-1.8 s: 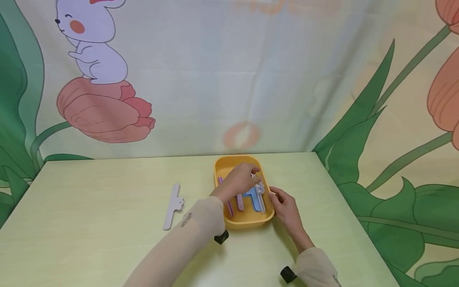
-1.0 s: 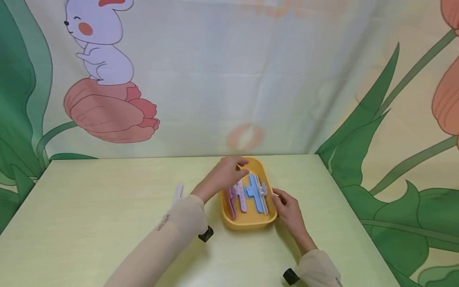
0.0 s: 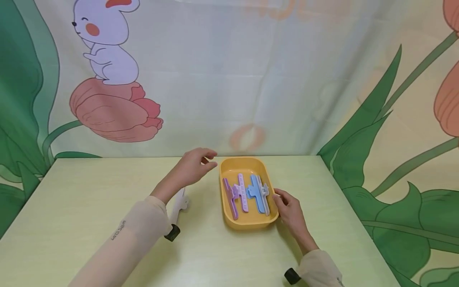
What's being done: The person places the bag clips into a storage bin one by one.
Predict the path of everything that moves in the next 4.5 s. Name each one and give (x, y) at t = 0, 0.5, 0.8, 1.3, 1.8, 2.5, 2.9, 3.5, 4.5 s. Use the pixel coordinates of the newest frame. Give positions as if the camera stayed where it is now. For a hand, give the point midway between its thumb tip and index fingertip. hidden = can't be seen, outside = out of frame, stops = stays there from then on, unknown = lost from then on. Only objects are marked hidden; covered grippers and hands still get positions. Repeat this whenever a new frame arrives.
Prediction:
left hand: (214, 158) (198, 160) (191, 162) (187, 169) (186, 178) (186, 189) (186, 193) stops

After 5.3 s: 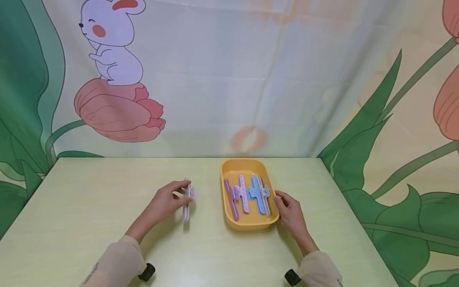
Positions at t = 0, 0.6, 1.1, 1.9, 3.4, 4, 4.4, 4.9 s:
pale lavender bag clip: (187, 199) (190, 188) (193, 181) (210, 176) (240, 181) (247, 183) (249, 186) (250, 188)
left hand: (191, 185) (192, 175) (195, 169) (211, 166) (238, 169) (243, 172) (245, 174) (247, 174)

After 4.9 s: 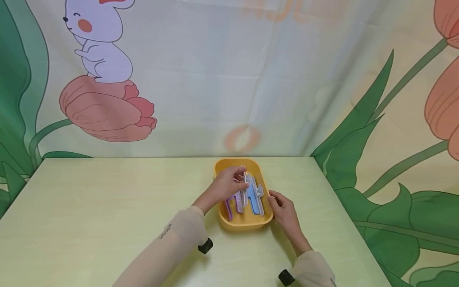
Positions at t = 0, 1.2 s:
pale lavender bag clip: (245, 188) (243, 200)

